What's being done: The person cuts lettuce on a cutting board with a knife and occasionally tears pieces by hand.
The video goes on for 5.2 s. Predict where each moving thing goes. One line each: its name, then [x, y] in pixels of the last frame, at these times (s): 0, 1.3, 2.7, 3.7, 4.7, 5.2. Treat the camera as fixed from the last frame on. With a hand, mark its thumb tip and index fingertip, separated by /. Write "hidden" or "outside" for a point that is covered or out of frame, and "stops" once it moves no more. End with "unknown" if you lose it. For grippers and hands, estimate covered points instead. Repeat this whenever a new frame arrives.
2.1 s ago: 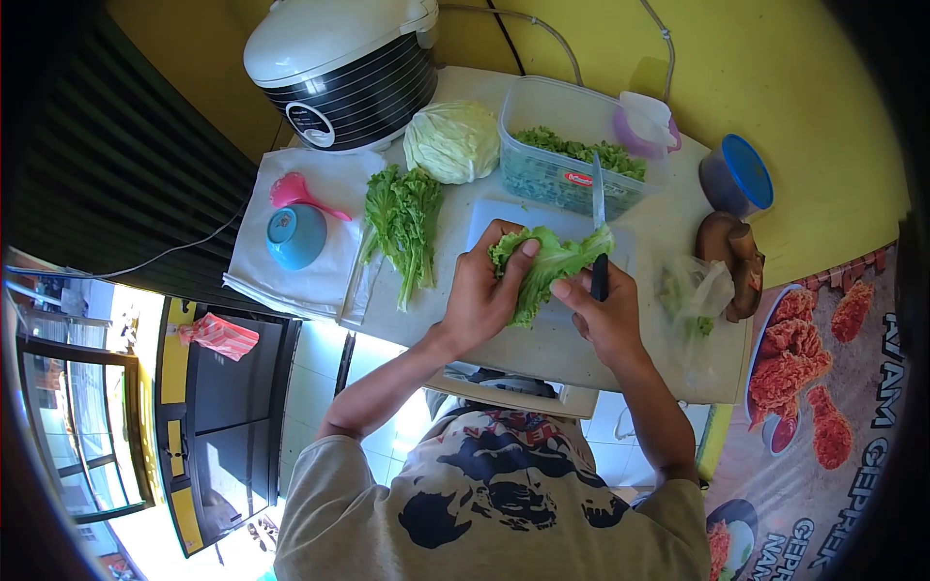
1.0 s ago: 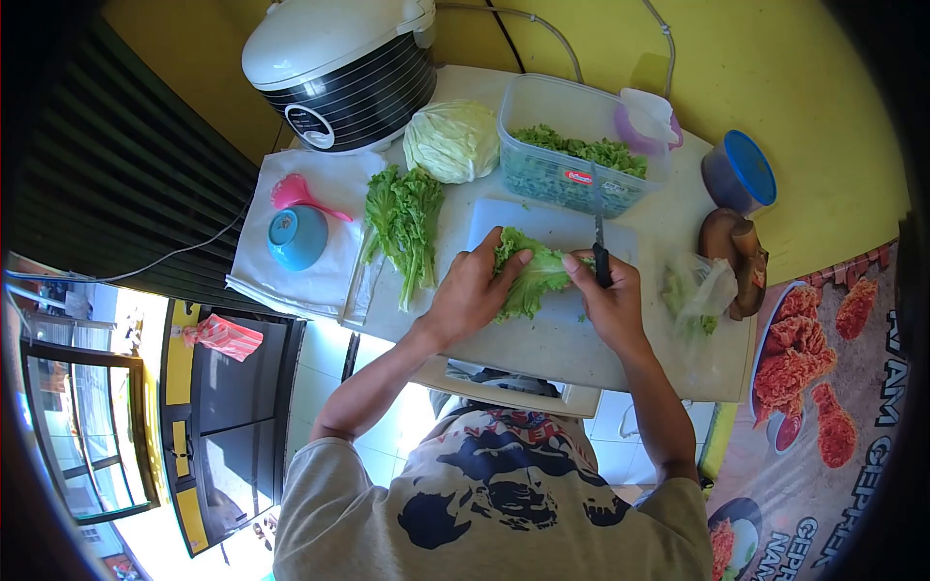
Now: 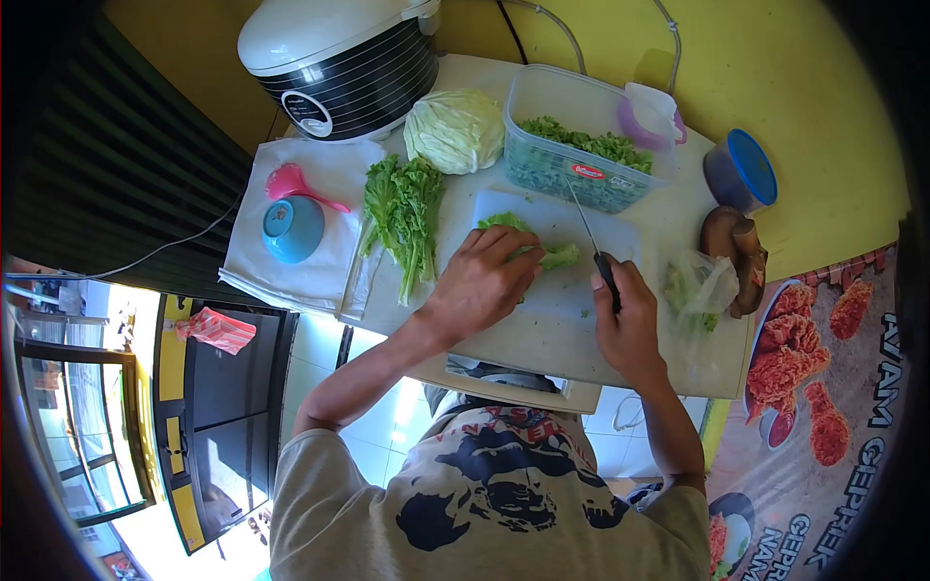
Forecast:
black-handled knife: [596, 247] [576, 285] [568, 278] [586, 255] [718, 311] [684, 276]
green lettuce leaves: [523, 244] [522, 247] hidden [519, 243] [518, 258] [519, 270]
left hand: [531, 273]/[539, 253] [536, 314]/[551, 263] unknown
right hand: [596, 281]/[597, 254] [590, 343]/[588, 294] [586, 341]/[579, 292] [595, 290]/[598, 254] [712, 335]/[716, 333] [662, 293]/[658, 285]

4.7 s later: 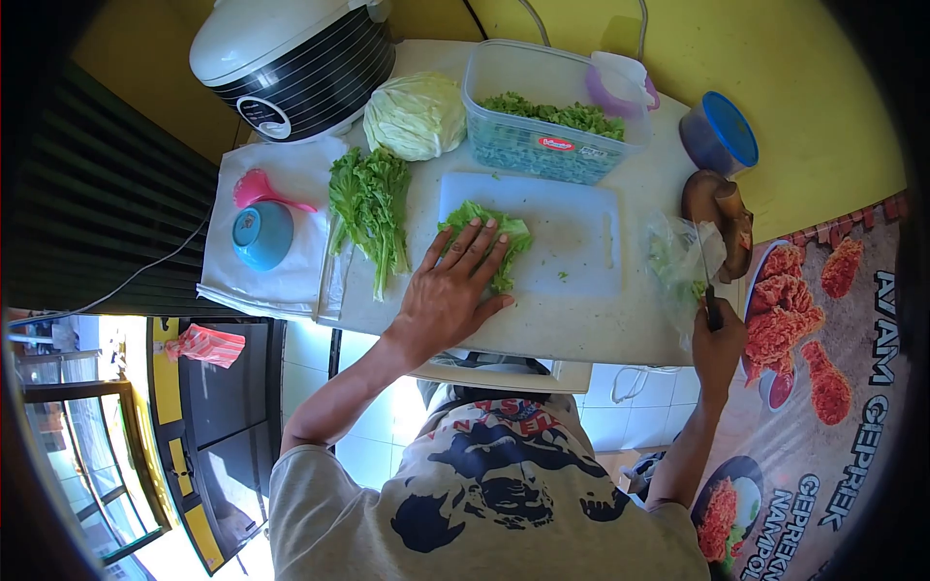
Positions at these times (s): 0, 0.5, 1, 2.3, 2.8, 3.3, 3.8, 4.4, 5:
black-handled knife: [706, 277] [667, 244] [566, 206] [532, 242] [537, 244] [525, 243] [518, 234] [515, 230] [508, 216]
green lettuce leaves: [491, 240] [493, 252] [510, 235] [513, 227] [508, 228] stops
left hand: [507, 299]/[503, 237] [495, 242]/[502, 197] [516, 235]/[498, 219] [497, 248]/[507, 218] [493, 255]/[497, 221] stops
right hand: [702, 303]/[706, 301] [645, 264]/[640, 256] [532, 258]/[539, 231] [548, 289]/[546, 237] [560, 289]/[550, 240] [546, 299]/[535, 244] [538, 296]/[529, 236] [535, 301]/[526, 233] [539, 278]/[526, 216]

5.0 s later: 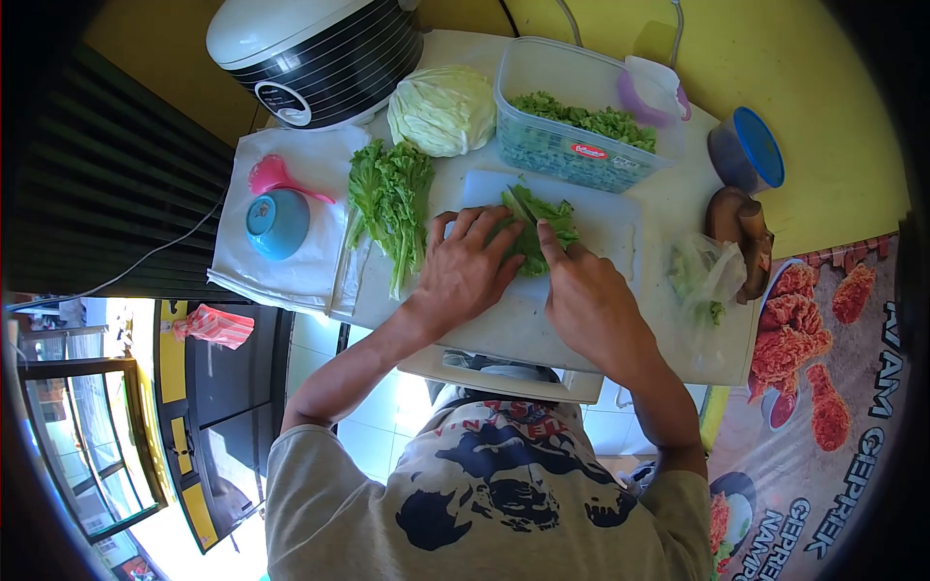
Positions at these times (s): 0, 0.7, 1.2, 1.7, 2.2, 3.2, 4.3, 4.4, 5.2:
black-handled knife: [533, 222] [577, 296] [603, 247] [584, 236] [592, 222] [564, 188] [557, 263] [556, 263] [543, 246]
green lettuce leaves: [529, 229] [534, 231] [506, 242] [505, 243] [541, 257] [515, 238] [512, 231] stops
cut lettuce leaf section: hidden hidden [552, 228] [577, 235] hidden hidden [581, 236] stops
left hand: [512, 259]/[517, 223] [513, 258]/[516, 224] [494, 222]/[492, 186] [497, 224]/[493, 211] [550, 253]/[559, 219] [513, 242]/[513, 202] [499, 260]/[518, 233] stops
right hand: [560, 289]/[552, 224] [604, 363]/[591, 306] [604, 292]/[610, 255] [594, 265]/[604, 250] [562, 256]/[569, 238] [539, 236]/[547, 212] [574, 317]/[569, 267] [577, 315]/[570, 264] [566, 301]/[554, 250]

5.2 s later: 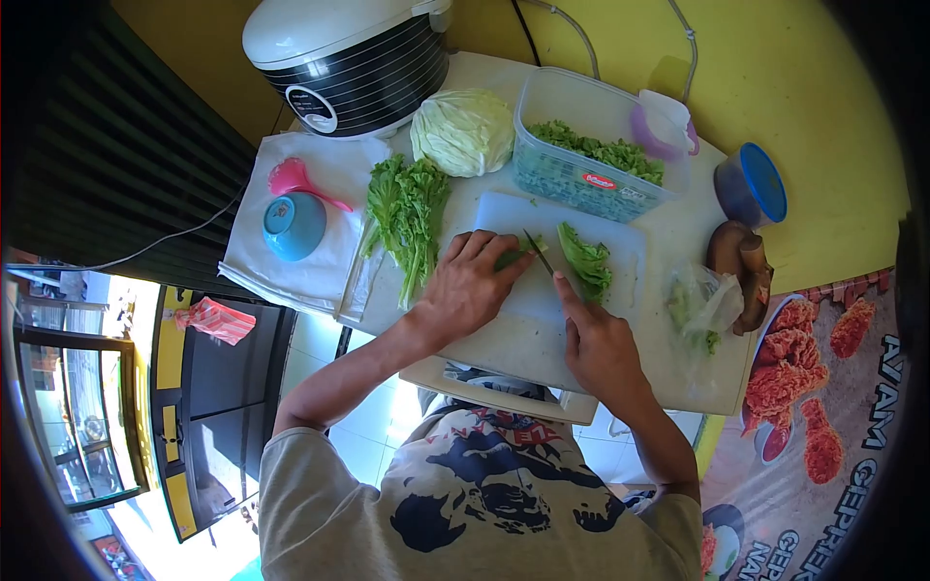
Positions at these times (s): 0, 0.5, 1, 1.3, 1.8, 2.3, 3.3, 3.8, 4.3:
black-handled knife: [549, 269] [565, 275] [551, 286] [547, 288] [539, 273] [553, 272] [536, 295] [531, 291] [520, 270]
green lettuce leaves: [516, 253] [514, 252] [510, 254] [510, 253] [509, 252] [510, 260] [499, 250] stops
left hand: [502, 282]/[530, 254] [507, 291]/[524, 256] [513, 297]/[520, 262] [514, 296]/[521, 261] [515, 299]/[520, 261] [513, 302]/[511, 247] [506, 316]/[510, 271] stops
right hand: [568, 323]/[560, 273] [578, 329]/[575, 279] [572, 341]/[562, 295] [566, 345]/[560, 295] [556, 331]/[549, 278] [568, 330]/[565, 280] [551, 350]/[546, 302] [549, 349]/[541, 299] [539, 328]/[531, 276]

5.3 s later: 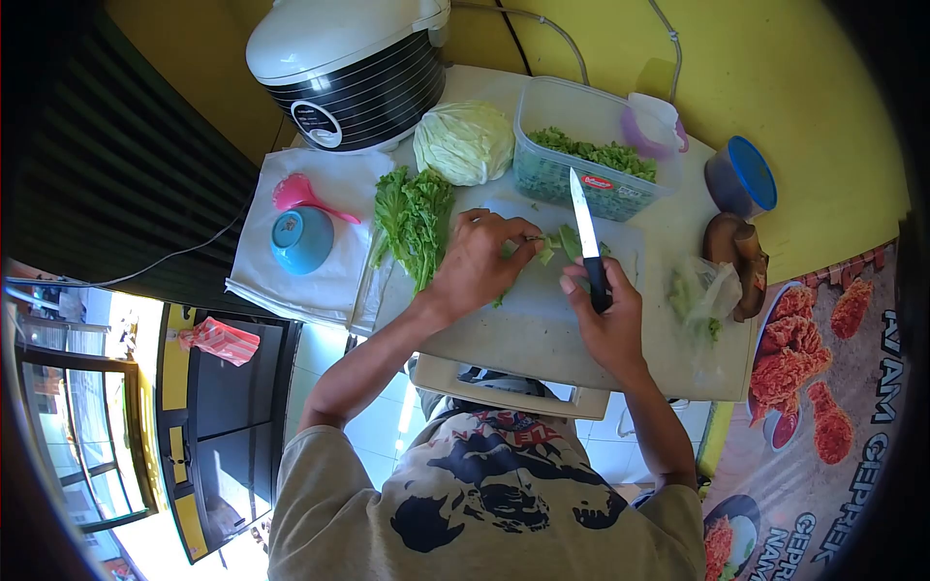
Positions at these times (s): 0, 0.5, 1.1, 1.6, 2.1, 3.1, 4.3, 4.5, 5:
black-handled knife: [589, 243] [532, 212] [541, 274] [539, 281] [534, 269] [546, 271] [521, 293] stops
green lettuce leaves: [511, 261] [502, 271] stops
left hand: [536, 250]/[533, 241] [506, 242]/[501, 237] [500, 262]/[509, 245] [500, 264]/[508, 248] [501, 266]/[509, 248] [507, 261]/[504, 224] [487, 286]/[488, 262] [488, 285]/[491, 261] [487, 287]/[495, 268]
right hand: [566, 282]/[577, 261] [535, 249]/[540, 229] [556, 336]/[554, 278] [552, 349]/[551, 290] [552, 339]/[546, 278] [559, 332]/[556, 278] [540, 351]/[531, 299] [543, 350]/[534, 297] [552, 349]/[537, 300]

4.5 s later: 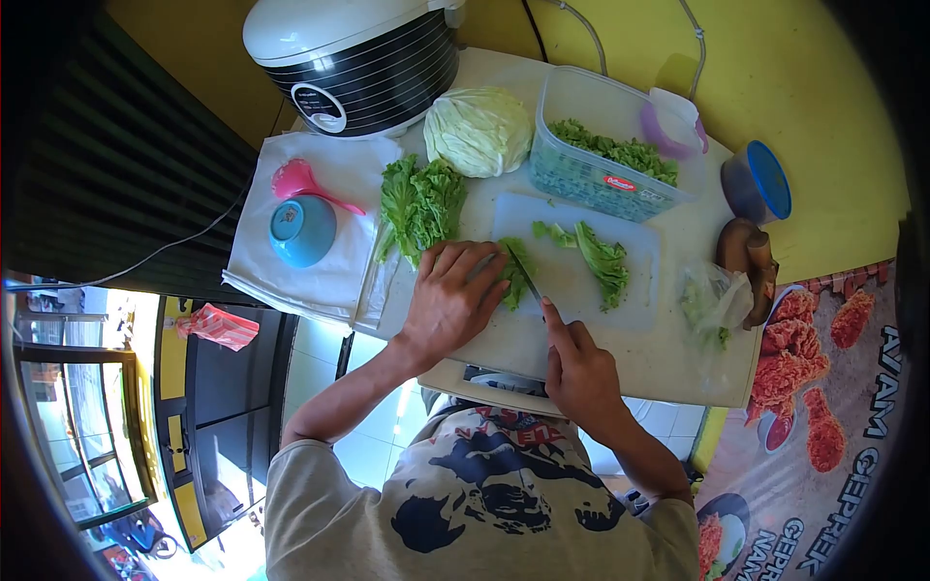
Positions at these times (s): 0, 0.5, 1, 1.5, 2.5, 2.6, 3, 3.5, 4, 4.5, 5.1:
black-handled knife: [533, 292] [539, 293] [527, 275] [551, 314] [570, 280] [567, 285] [539, 290] [529, 289] [521, 276] [540, 309] [559, 306]
left hand: [500, 285]/[504, 261] [498, 287]/[508, 268] [497, 287]/[509, 269] [498, 286]/[508, 269] [509, 244]/[507, 237] [507, 237]/[507, 230] [499, 282]/[503, 262] [498, 287]/[502, 264] [498, 285]/[502, 265] [498, 285]/[502, 263] [495, 282]/[500, 257]
right hand: [553, 353]/[548, 299] [562, 352]/[551, 303] [553, 335]/[537, 282] [572, 372]/[561, 325] [585, 337]/[582, 289] [580, 343]/[578, 295] [557, 351]/[552, 299] [551, 352]/[542, 298] [544, 337]/[531, 284] [560, 369]/[550, 320] [578, 365]/[573, 317]

